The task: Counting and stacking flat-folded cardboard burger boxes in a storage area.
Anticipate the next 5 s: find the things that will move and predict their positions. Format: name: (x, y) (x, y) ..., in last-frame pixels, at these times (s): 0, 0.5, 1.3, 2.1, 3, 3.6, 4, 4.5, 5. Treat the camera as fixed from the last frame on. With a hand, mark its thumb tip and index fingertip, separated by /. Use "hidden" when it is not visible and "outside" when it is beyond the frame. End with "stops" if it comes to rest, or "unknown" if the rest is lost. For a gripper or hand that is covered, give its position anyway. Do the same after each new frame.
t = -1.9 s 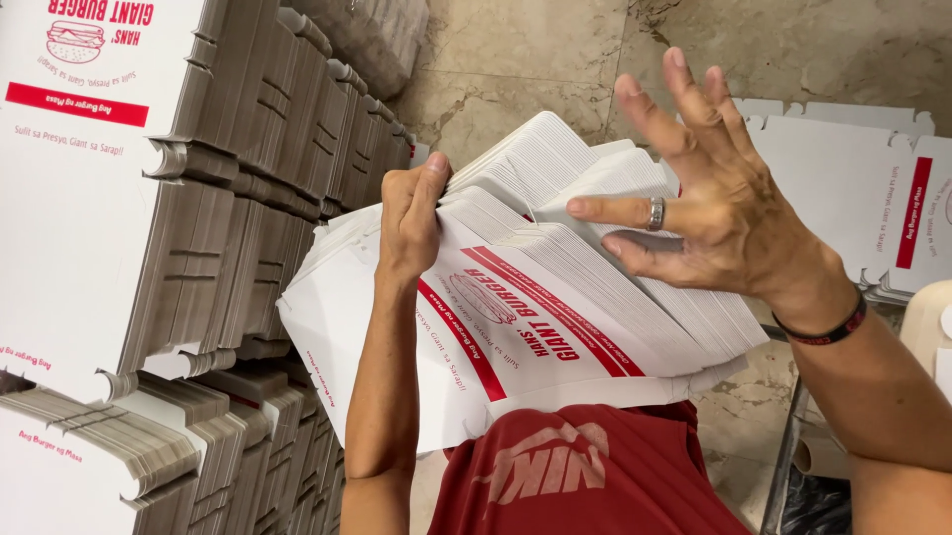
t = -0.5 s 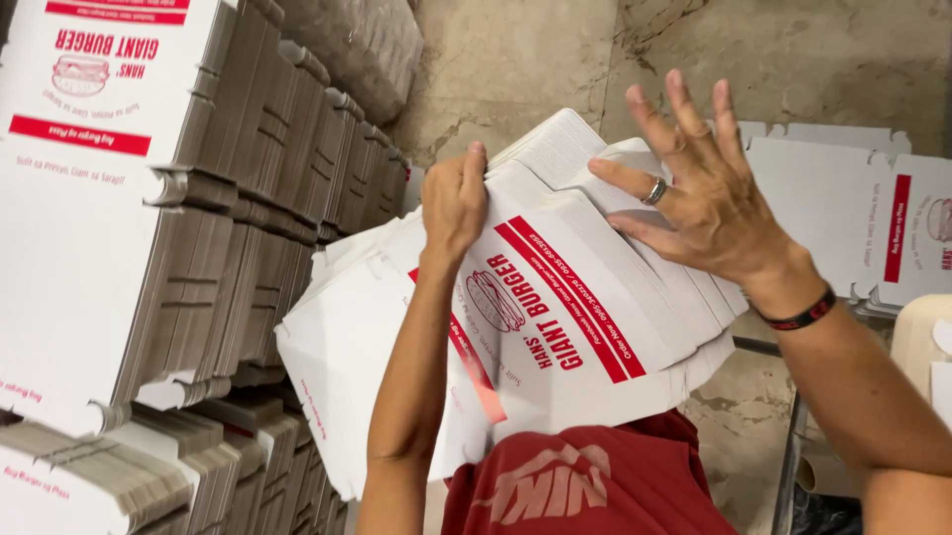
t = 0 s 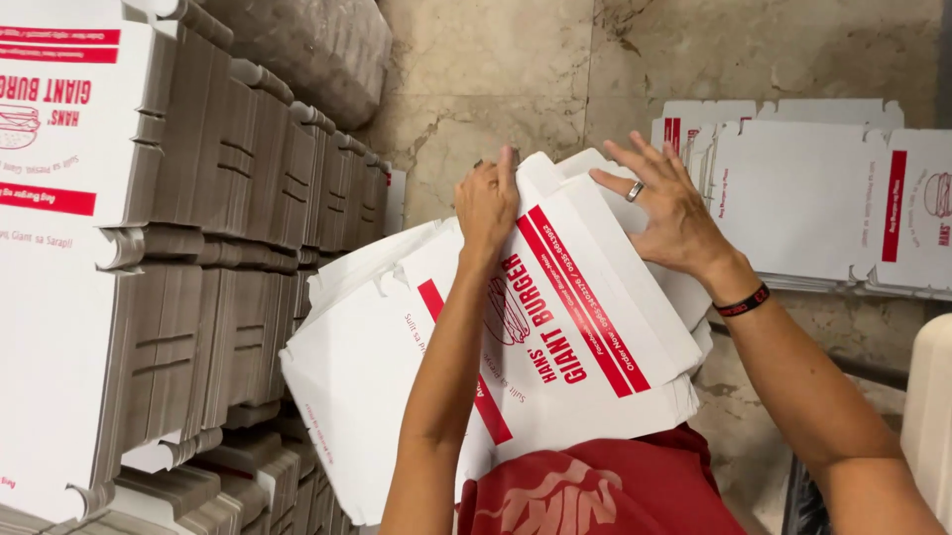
bundle of flat white-and-red burger boxes: (483, 334) (486, 355) (474, 387) (476, 389) (476, 397) (447, 402) (443, 402) stops
left hand: (506, 154)/(511, 190) (418, 204)/(442, 259) (366, 273)/(414, 314) (380, 261)/(410, 314) (401, 255)/(427, 309) (424, 241)/(426, 299) (399, 246)/(408, 303) (362, 276)/(390, 334) (370, 272)/(401, 326)
right hand: (590, 240)/(583, 181) (596, 323)/(581, 304) (589, 349)/(579, 360) (576, 365)/(556, 331) (591, 329)/(553, 324) (593, 330)/(578, 291) (572, 353)/(553, 303) (551, 373)/(530, 332) (569, 345)/(543, 325)

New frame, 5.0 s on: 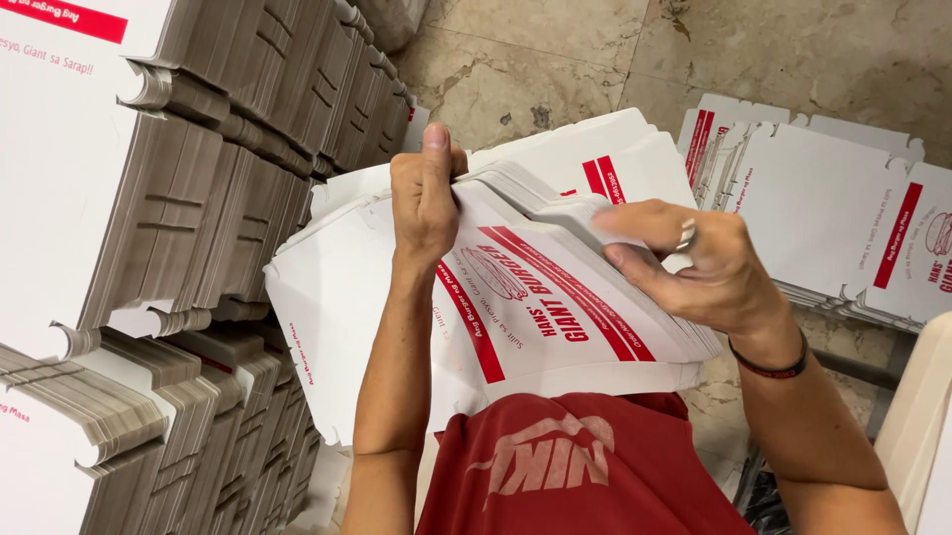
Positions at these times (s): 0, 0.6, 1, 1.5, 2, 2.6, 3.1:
left hand: (435, 132)/(448, 204) (447, 126)/(452, 207) (445, 132)/(449, 210) (454, 126)/(457, 205) (462, 123)/(430, 189) (465, 124)/(438, 189) (557, 92)/(554, 117)
right hand: (619, 250)/(601, 222) (614, 267)/(599, 234) (617, 266)/(601, 235) (619, 245)/(600, 237) (606, 277)/(607, 235) (614, 250)/(609, 231) (624, 187)/(649, 130)

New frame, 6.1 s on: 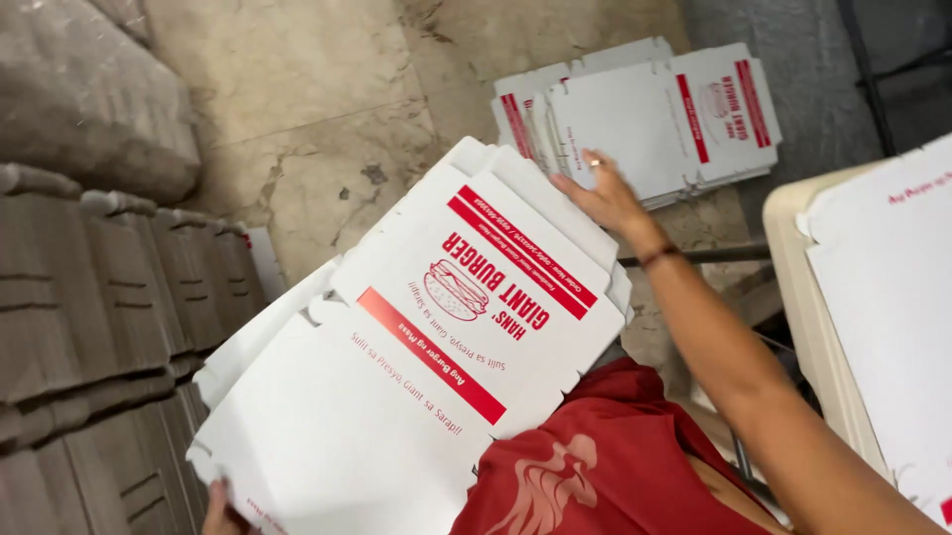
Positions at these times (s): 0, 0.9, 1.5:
bundle of flat white-and-red burger boxes: (416, 357) (390, 355) (458, 395)
left hand: (227, 481)/(244, 462) outside outside
right hand: (556, 182)/(568, 162) (677, 199)/(663, 157) (750, 233)/(696, 131)

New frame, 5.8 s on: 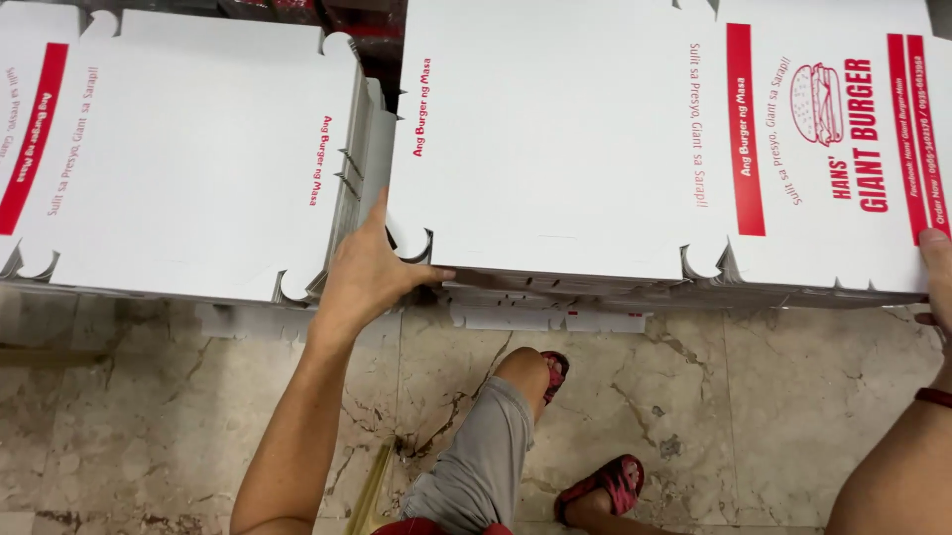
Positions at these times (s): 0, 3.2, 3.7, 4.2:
left hand: (453, 272)/(404, 190) outside outside outside

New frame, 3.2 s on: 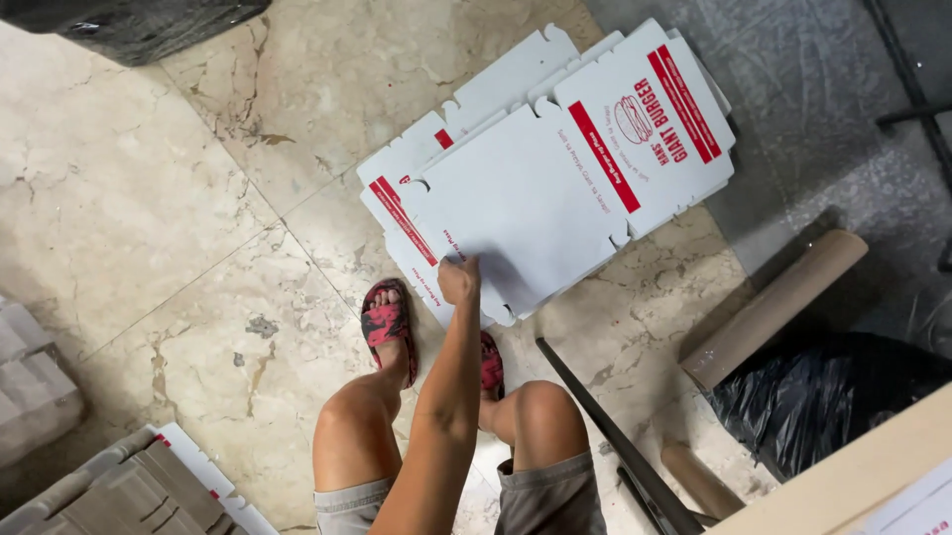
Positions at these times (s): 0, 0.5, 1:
left hand: (477, 258)/(454, 262) (470, 257)/(457, 260) (488, 248)/(484, 247)

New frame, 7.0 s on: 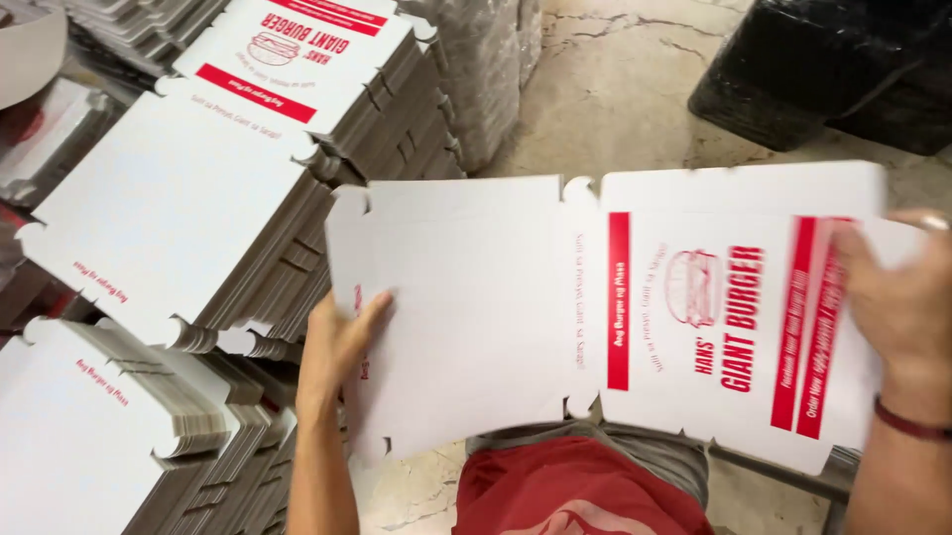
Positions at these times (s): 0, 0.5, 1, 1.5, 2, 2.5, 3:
bundle of flat white-and-red burger boxes: (588, 309) (562, 339) (564, 354) (604, 348) (615, 379) (631, 389) (619, 386)
left hand: (388, 295)/(374, 293) (418, 307)/(411, 321) (442, 331)/(441, 347) (541, 205)/(539, 253) (500, 231)/(492, 276) (466, 247)/(467, 299) (445, 259)/(452, 309)

